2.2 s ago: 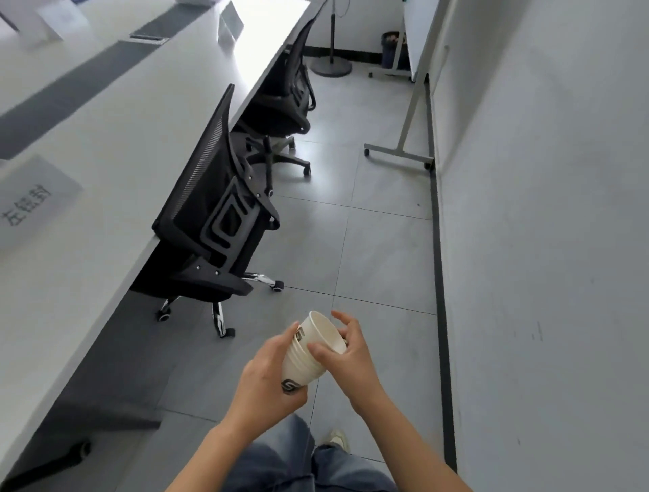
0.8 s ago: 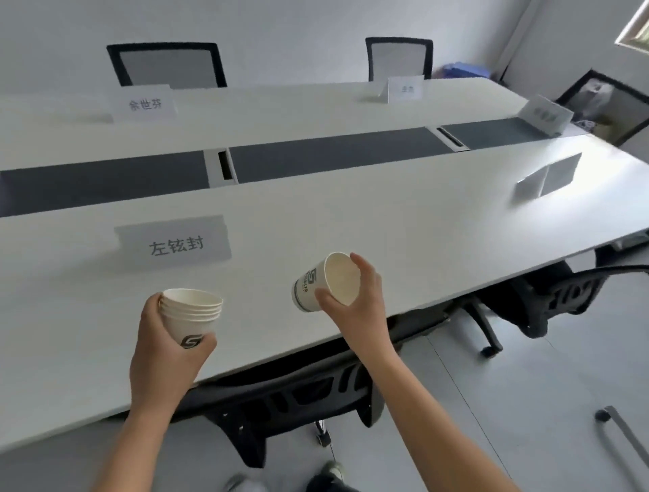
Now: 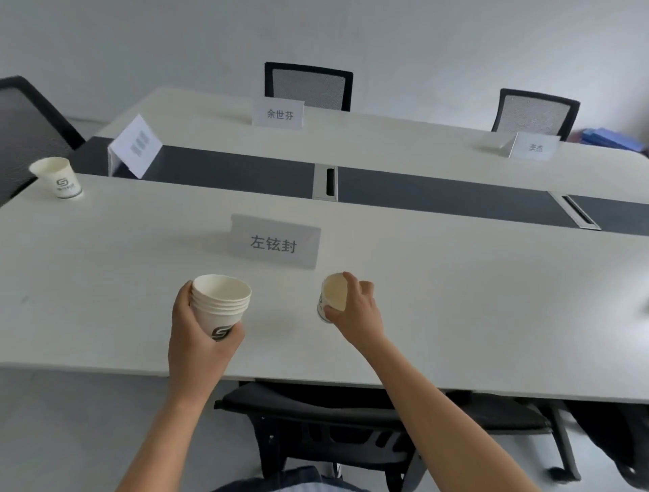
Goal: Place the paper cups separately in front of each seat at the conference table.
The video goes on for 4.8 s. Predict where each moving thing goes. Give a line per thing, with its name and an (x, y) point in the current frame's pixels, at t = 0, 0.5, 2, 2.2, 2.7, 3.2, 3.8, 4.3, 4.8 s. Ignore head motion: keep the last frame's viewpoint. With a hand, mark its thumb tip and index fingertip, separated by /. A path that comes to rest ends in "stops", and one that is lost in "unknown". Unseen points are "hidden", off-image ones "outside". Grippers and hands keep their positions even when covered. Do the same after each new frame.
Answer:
stack of white paper cups: (220, 306) (221, 312) outside outside outside outside outside outside outside
white paper cup: (334, 297) (326, 309) hidden hidden hidden hidden hidden hidden hidden
left hand: (238, 324)/(194, 282) (234, 332)/(203, 283) outside outside outside outside outside outside outside
right hand: (327, 305)/(343, 273) (317, 326)/(339, 279) outside outside outside outside outside outside outside

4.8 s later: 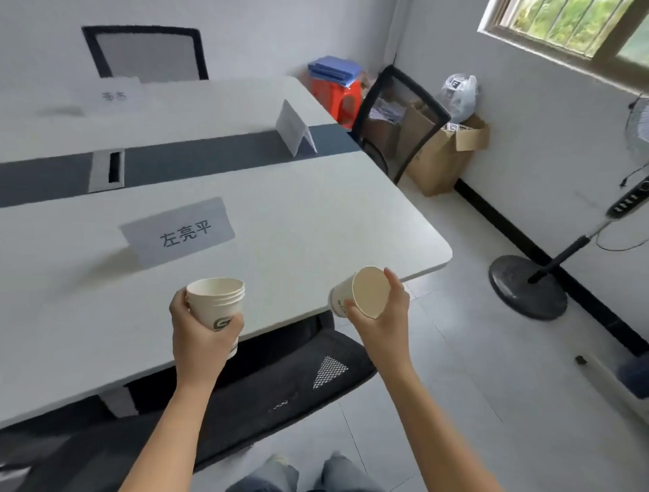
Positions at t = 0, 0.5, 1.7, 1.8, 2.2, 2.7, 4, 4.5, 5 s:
stack of white paper cups: (217, 307) (186, 315) (237, 304) (262, 299) (442, 259) (561, 295) (522, 162) (465, 161) (390, 137)
white paper cup: (360, 293) (302, 276) (268, 267) stops
white paper cup: hidden hidden hidden hidden hidden (586, 281) (559, 145) (505, 128) (428, 80)
left hand: (244, 314)/(194, 287) (208, 321)/(155, 301) (253, 321)/(217, 277) (276, 317)/(248, 268) (450, 279)/(442, 226) (568, 307)/(561, 267) (532, 168)/(511, 149) (476, 161)/(447, 152) (397, 135)/(372, 129)
right hand: (346, 300)/(382, 264) (292, 283)/(309, 243) (259, 296)/(254, 281) (272, 303)/(264, 293) (452, 269)/(445, 270) (575, 284)/(592, 288) (570, 140)/(567, 139) (511, 124)/(506, 119) (433, 80)/(428, 69)

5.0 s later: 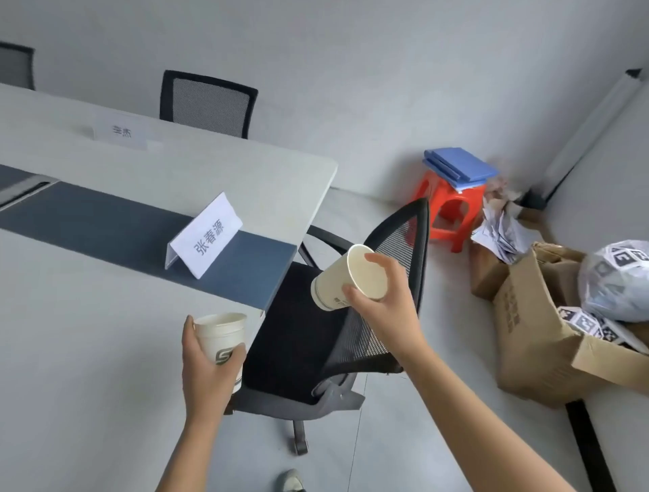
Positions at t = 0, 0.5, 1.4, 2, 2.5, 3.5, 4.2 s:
stack of white paper cups: (222, 342) (157, 346) (252, 314) (347, 262) (451, 174) (418, 137) (340, 119)
white paper cup: (348, 278) (296, 253) (279, 210) (291, 210) (291, 210) hidden hidden
white paper cup: hidden hidden hidden hidden (455, 154) (424, 120) (355, 97)
left hand: (243, 343)/(193, 311) (183, 343)/(121, 326) (275, 312)/(220, 311) (368, 267)/(322, 237) (456, 177)/(446, 140) (424, 139)/(409, 121) (347, 121)/(326, 109)
right hand: (342, 287)/(361, 256) (290, 249)/(306, 229) (284, 222)/(282, 201) (351, 238)/(327, 230) (459, 160)/(444, 146) (423, 120)/(424, 114) (355, 92)/(354, 90)

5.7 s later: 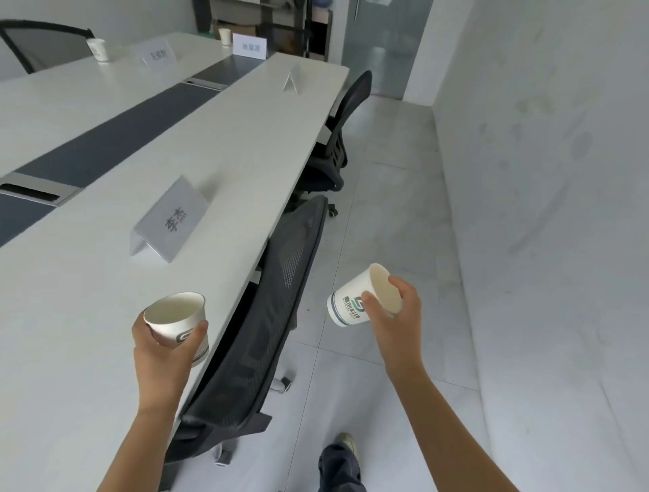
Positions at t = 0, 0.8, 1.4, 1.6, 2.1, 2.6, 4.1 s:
stack of white paper cups: (178, 325) (223, 268) (206, 230) (199, 227) (248, 161) (347, 112) (339, 58)
white paper cup: (362, 296) (374, 210) (259, 170) (247, 173) (274, 152) (299, 132) hidden
left hand: (204, 322)/(162, 306) (245, 273)/(203, 254) (228, 229)/(186, 225) (222, 227)/(179, 222) (263, 170)/(230, 151) (358, 115)/(337, 99) (311, 105)/(298, 103)
right hand: (361, 292)/(382, 275) (361, 223)/(371, 203) (256, 194)/(252, 172) (244, 197)/(239, 176) (267, 158)/(260, 142) (352, 112)/(353, 118) (344, 56)/(346, 56)

